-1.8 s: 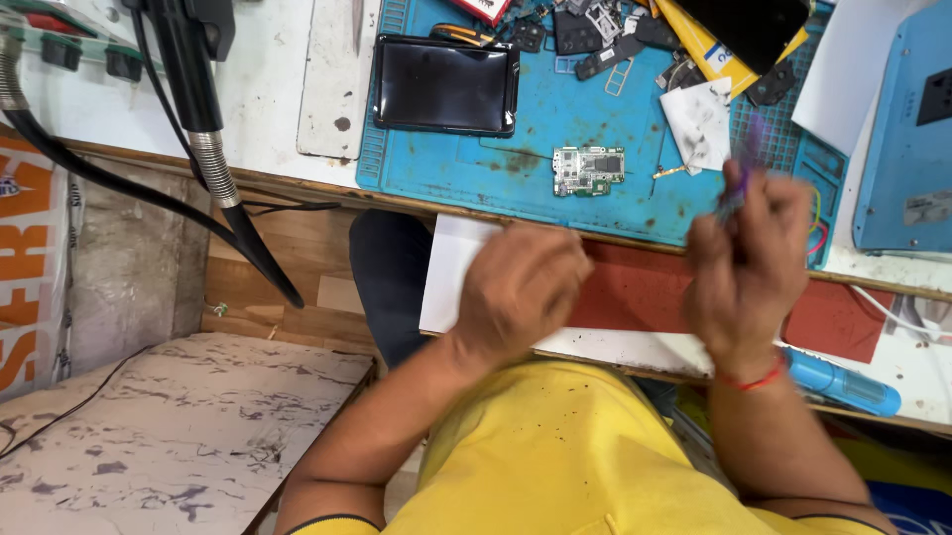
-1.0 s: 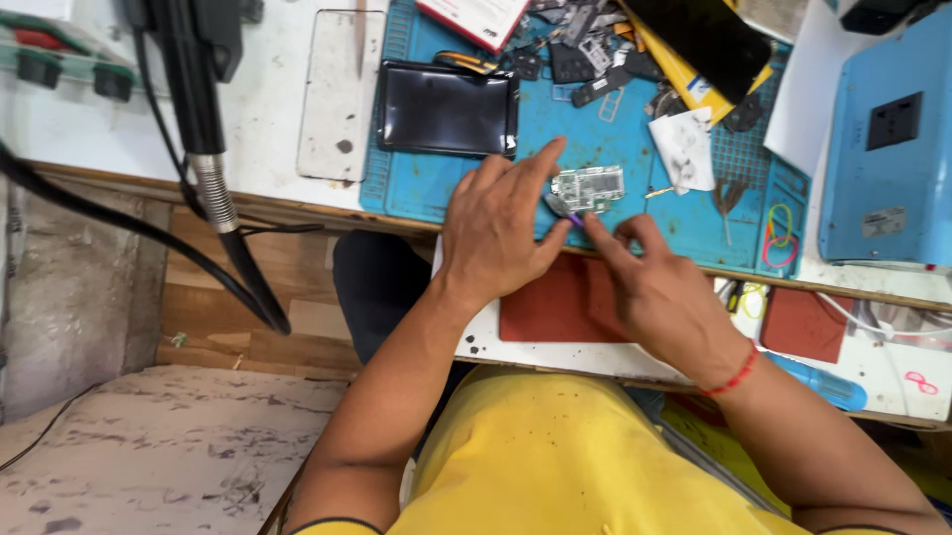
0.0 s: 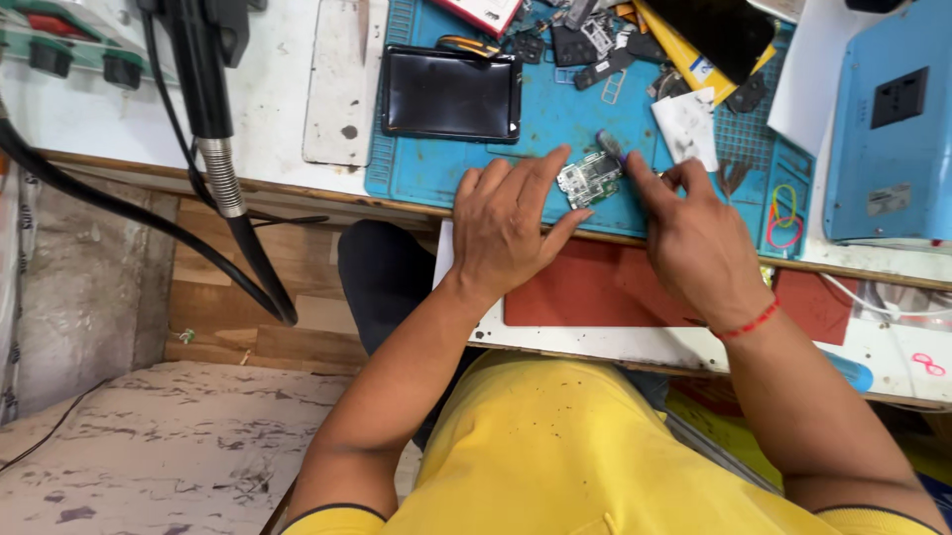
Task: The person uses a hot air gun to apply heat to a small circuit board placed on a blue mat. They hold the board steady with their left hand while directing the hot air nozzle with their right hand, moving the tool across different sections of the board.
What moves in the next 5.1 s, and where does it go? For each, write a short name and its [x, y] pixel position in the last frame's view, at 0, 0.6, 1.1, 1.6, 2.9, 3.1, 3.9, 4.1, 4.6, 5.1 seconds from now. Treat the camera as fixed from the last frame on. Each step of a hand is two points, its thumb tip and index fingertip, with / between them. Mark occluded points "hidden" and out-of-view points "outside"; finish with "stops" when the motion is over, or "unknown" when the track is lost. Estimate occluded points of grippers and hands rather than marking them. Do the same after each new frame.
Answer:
purple and teal toothbrush: [623, 160] [607, 195] [621, 159] [620, 183] [605, 205] [621, 205] [615, 168] [622, 174] [624, 151] [600, 193]
left hand: [586, 221]/[565, 155] [568, 248]/[581, 212] [558, 243]/[578, 213] [563, 242]/[583, 218] [560, 246]/[581, 217] [556, 246]/[579, 219] [566, 248]/[568, 210] [585, 225]/[558, 168] [580, 204]/[556, 164] [584, 203]/[553, 161]
right hand: [658, 226]/[624, 168] [647, 240]/[611, 192] [663, 226]/[627, 168] [660, 239]/[623, 181] [635, 260]/[610, 205] [661, 252]/[623, 184] [636, 254]/[620, 176] [645, 240]/[621, 177] [646, 232]/[628, 157] [637, 244]/[605, 185]

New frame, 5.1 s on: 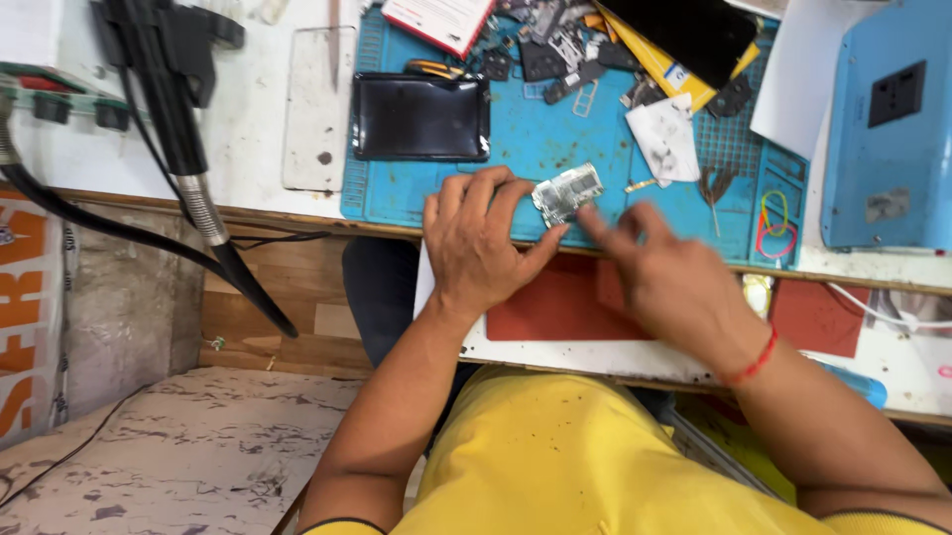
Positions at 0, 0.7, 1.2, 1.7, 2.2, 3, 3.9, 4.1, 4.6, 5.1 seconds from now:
small green and silver circuit board: [567, 195] [568, 199] [564, 206] [567, 204] [572, 217] [572, 217] [569, 210] [568, 205] stops
purple and teal toothbrush: [582, 211] [545, 197] [587, 210] [564, 219] [697, 188] [709, 215] stops
black hot air gun with hose: [167, 116] [167, 116] [167, 116] [167, 116] [167, 116] [487, 287] [416, 218] [429, 235] [436, 231] [441, 228]
left hand: [562, 223]/[528, 182] [554, 241]/[522, 173] [562, 236]/[528, 202] [559, 242]/[531, 205] [374, 199]/[332, 162] [422, 298]/[421, 281] [444, 188]/[465, 185] [469, 202]/[474, 183] [499, 209]/[504, 193] [487, 193]/[489, 178]
right hand: [623, 261]/[587, 202] [578, 280]/[559, 209] [623, 277]/[603, 220] [611, 264]/[579, 210] [697, 215]/[708, 162] [594, 323]/[636, 228] [585, 233]/[586, 179] [589, 230]/[590, 177] [605, 212]/[596, 167] [603, 217]/[592, 176]

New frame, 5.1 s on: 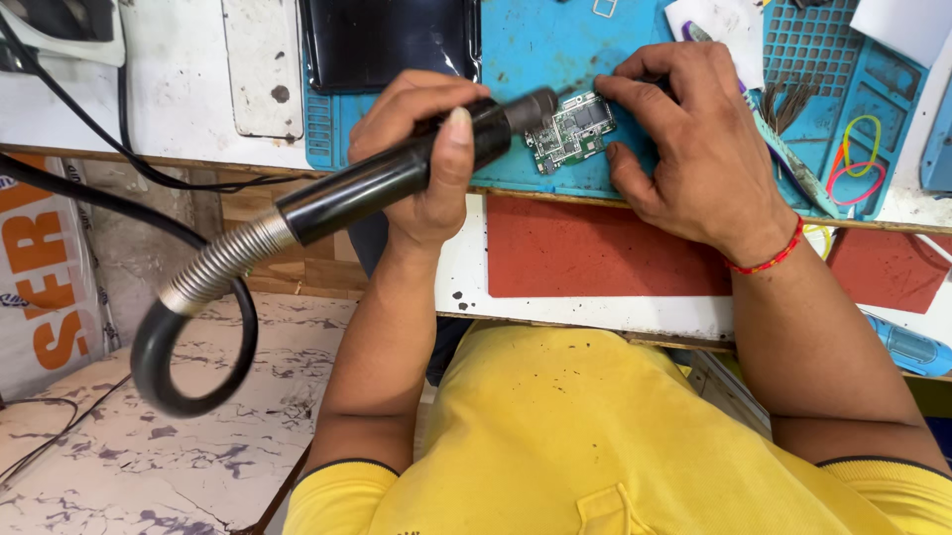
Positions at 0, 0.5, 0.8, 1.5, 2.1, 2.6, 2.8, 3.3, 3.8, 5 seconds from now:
small green and silver circuit board: [571, 129] [573, 126] [569, 132] [573, 133] [559, 135] [572, 110] [577, 106] [578, 151] [575, 155] [569, 132]
black hot air gun with hose: [409, 169] [416, 163] [415, 160] [416, 158] [400, 174] [403, 157] [417, 153] [415, 191] [430, 188] [425, 188]
left hand: [460, 123]/[468, 102] [488, 132]/[498, 115] [465, 113]/[475, 91] [479, 112]/[488, 102] [468, 142]/[481, 127] [464, 120]/[471, 96] [482, 112]/[488, 88] [484, 157]/[490, 135] [489, 151]/[498, 143] [498, 148]/[499, 124]
right hand: [622, 146]/[608, 92] [615, 135]/[608, 88] [616, 137]/[605, 87] [615, 136]/[605, 84] [607, 147]/[600, 96] [619, 121]/[609, 67] [623, 115]/[612, 59] [623, 155]/[609, 107] [617, 152]/[608, 106] [618, 145]/[612, 100]

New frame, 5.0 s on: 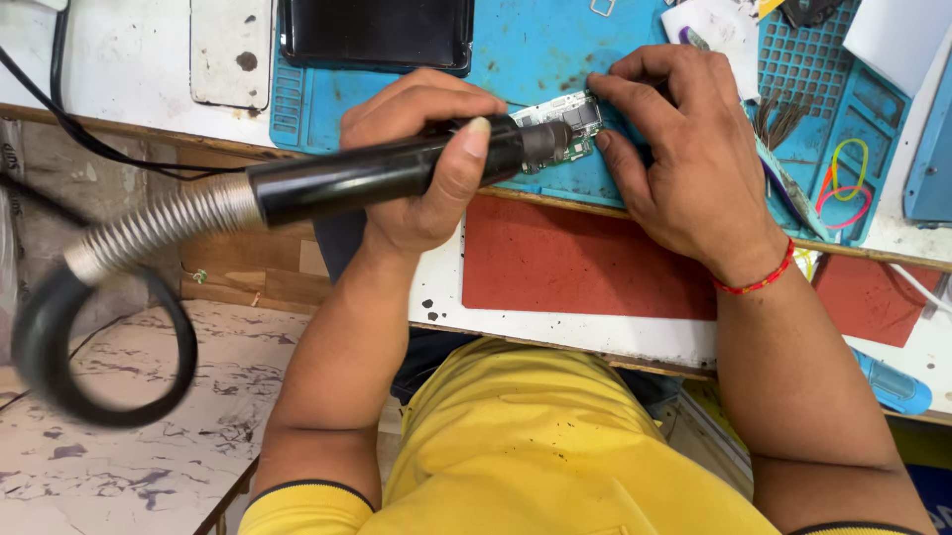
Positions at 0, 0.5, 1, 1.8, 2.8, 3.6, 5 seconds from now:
small green and silver circuit board: [559, 128] [562, 143] [560, 137] [583, 151] [583, 151] [583, 151] [546, 134]
black hot air gun with hose: [402, 171] [406, 179] [392, 180] [405, 188] [418, 196] [362, 156] [371, 171]
left hand: [482, 131]/[485, 109] [479, 136]/[483, 115] [465, 136]/[475, 118] [463, 140]/[475, 118] [471, 140]/[481, 105] [437, 123]/[441, 95] [441, 138]/[458, 132]
right hand: [609, 147]/[604, 98] [611, 149]/[603, 104] [615, 144]/[612, 106] [658, 530]/outside outside [647, 524]/[633, 510] [582, 151]/[573, 94]

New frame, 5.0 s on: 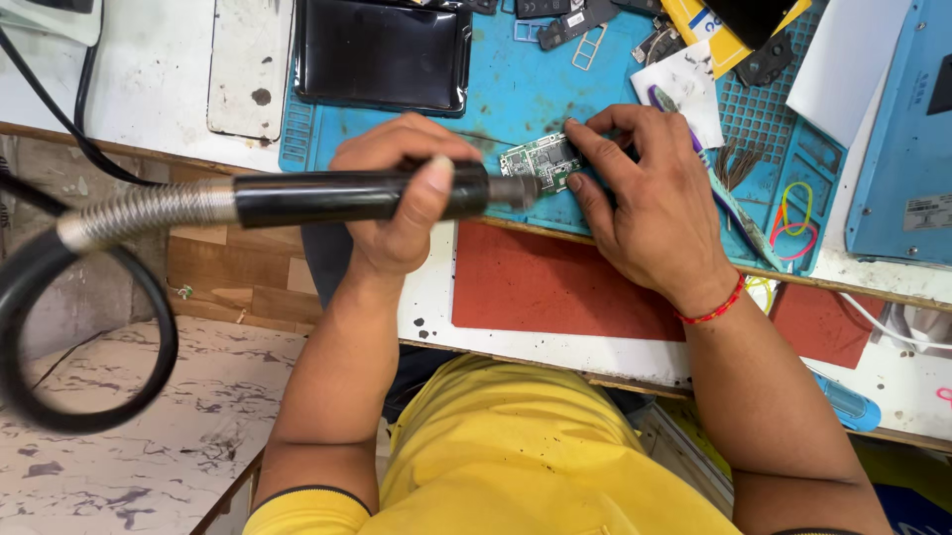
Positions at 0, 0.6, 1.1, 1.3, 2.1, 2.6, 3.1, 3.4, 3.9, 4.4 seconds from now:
small green and silver circuit board: [541, 163] [563, 185] [563, 185] [563, 185] [563, 185] [565, 178] [556, 170] [556, 174] [547, 166] [547, 169]
black hot air gun with hose: [375, 195] [367, 188] [393, 208] [373, 195] [386, 210] [373, 200] [378, 183] [402, 159] [391, 180] [394, 172]
left hand: [446, 167]/[460, 159] [422, 148]/[440, 138] [456, 167]/[467, 150] [446, 154]/[460, 141] [453, 162]/[466, 151] [449, 161]/[465, 146] [453, 150]/[470, 143] [479, 127]/[486, 143] [471, 148]/[481, 153] [454, 124]/[461, 122]
right hand: [574, 180]/[568, 127] [582, 175]/[604, 118] [639, 369]/[659, 347] [617, 369]/[627, 348] [592, 359]/[591, 342] [596, 174]/[595, 126] [593, 193]/[581, 128] [587, 192]/[588, 133] [596, 185]/[587, 134] [596, 176]/[585, 129]

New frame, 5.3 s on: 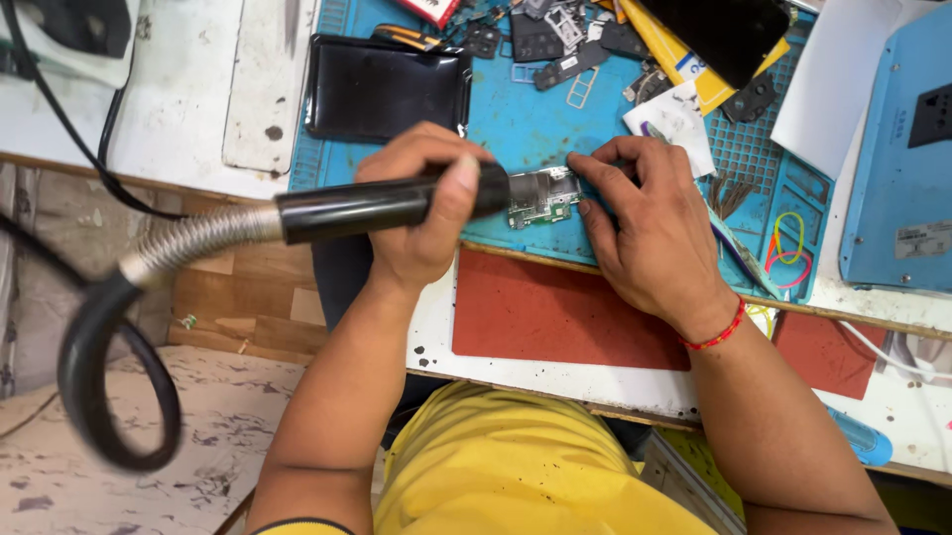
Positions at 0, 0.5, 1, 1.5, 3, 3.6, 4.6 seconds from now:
black hot air gun with hose: [405, 202] [404, 208] [397, 211] [398, 220] [407, 220] [401, 214] [398, 220]
left hand: [471, 169]/[476, 168] [458, 167]/[469, 169] [457, 175]/[468, 179] [461, 181]/[467, 177] [481, 197]/[487, 187] [466, 179]/[475, 177] [453, 174]/[457, 168]

